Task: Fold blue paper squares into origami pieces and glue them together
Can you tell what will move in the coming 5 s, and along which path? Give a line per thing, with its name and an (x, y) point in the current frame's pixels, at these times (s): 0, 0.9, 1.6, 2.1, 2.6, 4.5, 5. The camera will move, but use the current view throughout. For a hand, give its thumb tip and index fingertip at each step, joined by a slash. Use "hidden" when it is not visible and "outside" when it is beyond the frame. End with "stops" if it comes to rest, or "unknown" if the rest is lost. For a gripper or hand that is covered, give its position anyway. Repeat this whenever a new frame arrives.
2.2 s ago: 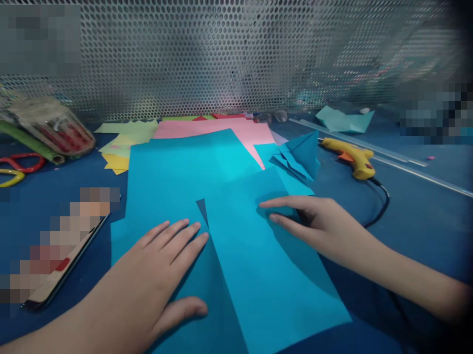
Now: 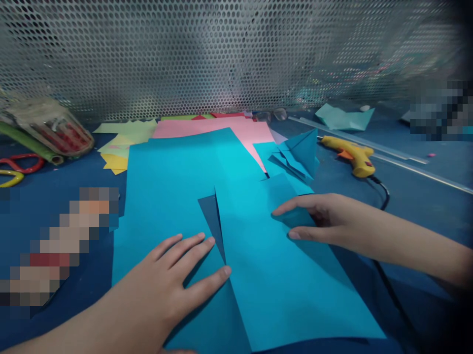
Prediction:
blue paper square: (282, 261) (288, 259) (293, 258) (298, 258) (298, 258) (298, 261) (293, 256)
notched blue paper offcut: (169, 270) (170, 269) (169, 271) (169, 271) (168, 272) hidden (180, 155)
left hand: outside/(234, 271) (196, 353)/(250, 303) outside/(252, 328) outside/(256, 333) outside/(255, 332) unknown
right hand: (282, 230)/(272, 216) (295, 241)/(275, 207) (296, 237)/(276, 210) (297, 237)/(276, 211) (298, 238)/(276, 211) (302, 237)/(276, 210) (298, 241)/(274, 210)

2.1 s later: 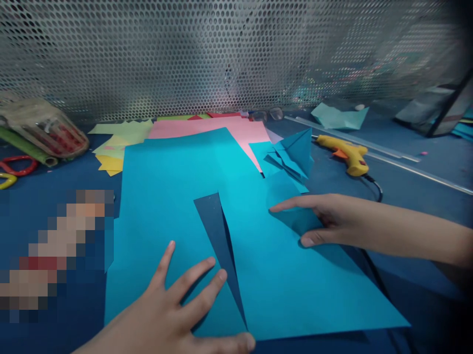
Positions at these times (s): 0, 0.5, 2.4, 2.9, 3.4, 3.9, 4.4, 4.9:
blue paper square: (292, 258) (292, 258) (292, 260) (288, 256) (255, 253) (232, 276) (246, 277) (233, 277)
notched blue paper offcut: (164, 273) (164, 274) hidden (175, 157) (182, 156) (190, 155) stops
right hand: (291, 236)/(271, 211) (292, 238)/(271, 211) (296, 237)/(271, 210) (292, 240)/(270, 210) (304, 300)/(264, 210) (279, 293)/(248, 265) unknown

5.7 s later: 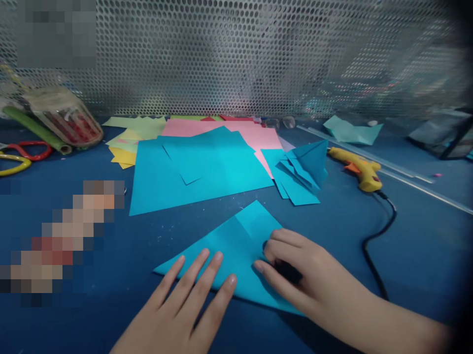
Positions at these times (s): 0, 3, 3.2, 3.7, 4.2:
blue paper square: (242, 258) (252, 280) (252, 281) (257, 278) (256, 280)
left hand: (233, 349)/(234, 277) (199, 298)/(211, 314) (193, 298)/(215, 294) (221, 338)/(237, 294) (224, 348)/(239, 295)
right hand: (259, 257)/(279, 281) (268, 285)/(293, 324) (269, 279)/(287, 312) (272, 276)/(301, 309) (265, 262)/(301, 290)

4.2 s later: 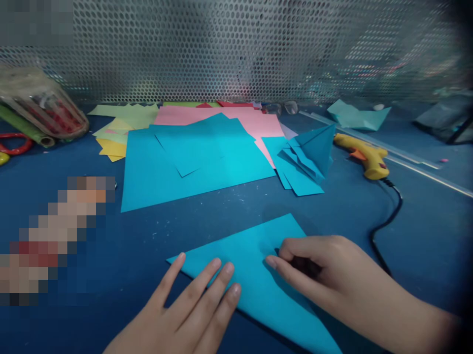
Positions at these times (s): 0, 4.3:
right hand: (267, 257)/(305, 285) (279, 247)/(264, 253)

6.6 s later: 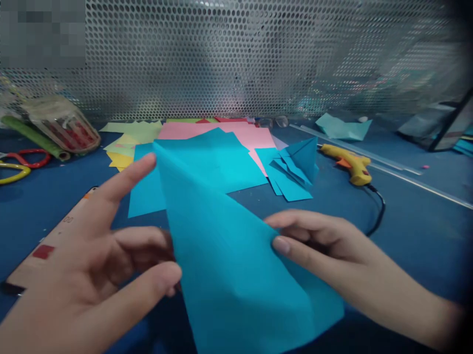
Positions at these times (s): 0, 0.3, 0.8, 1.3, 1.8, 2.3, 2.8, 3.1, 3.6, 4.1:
blue paper square: (240, 270) (233, 274) (235, 285) (220, 252) (211, 237) stops
left hand: (165, 242)/(130, 156) (177, 242)/(198, 221) (181, 303)/(228, 269) (198, 269)/(205, 274) (190, 243)/(186, 198) (185, 250)/(205, 232) (176, 277)/(219, 265) (175, 279)/(221, 265) (181, 263)/(200, 245) (185, 253)/(211, 229)
right hand: (267, 236)/(254, 234) (261, 259)/(239, 248) (251, 329)/(233, 240) (273, 289)/(273, 299) (251, 250)/(234, 231) (247, 253)/(240, 257) (255, 252)/(245, 263) (256, 253)/(246, 265) (258, 252)/(243, 267) (259, 250)/(243, 269)

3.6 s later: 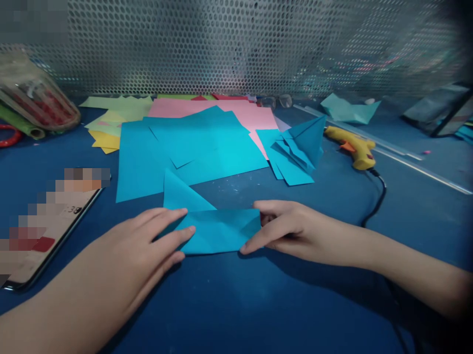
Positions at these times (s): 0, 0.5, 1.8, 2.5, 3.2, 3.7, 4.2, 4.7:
blue paper square: (208, 224) (209, 225) (197, 233) (203, 251) (201, 244) (201, 233) (202, 227) (203, 226)
left hand: (173, 251)/(194, 232) (178, 240)/(206, 215) (178, 279)/(196, 191) (177, 258)/(193, 195) (185, 273)/(206, 210) (187, 270)/(206, 215) (187, 249)/(191, 235) (190, 246)/(190, 222)
right hand: (256, 238)/(239, 253) (258, 236)/(240, 255) (265, 268)/(238, 281) (265, 268)/(251, 287) (267, 265)/(245, 276) (258, 259)/(242, 260) (261, 242)/(239, 250) (259, 238)/(222, 251)

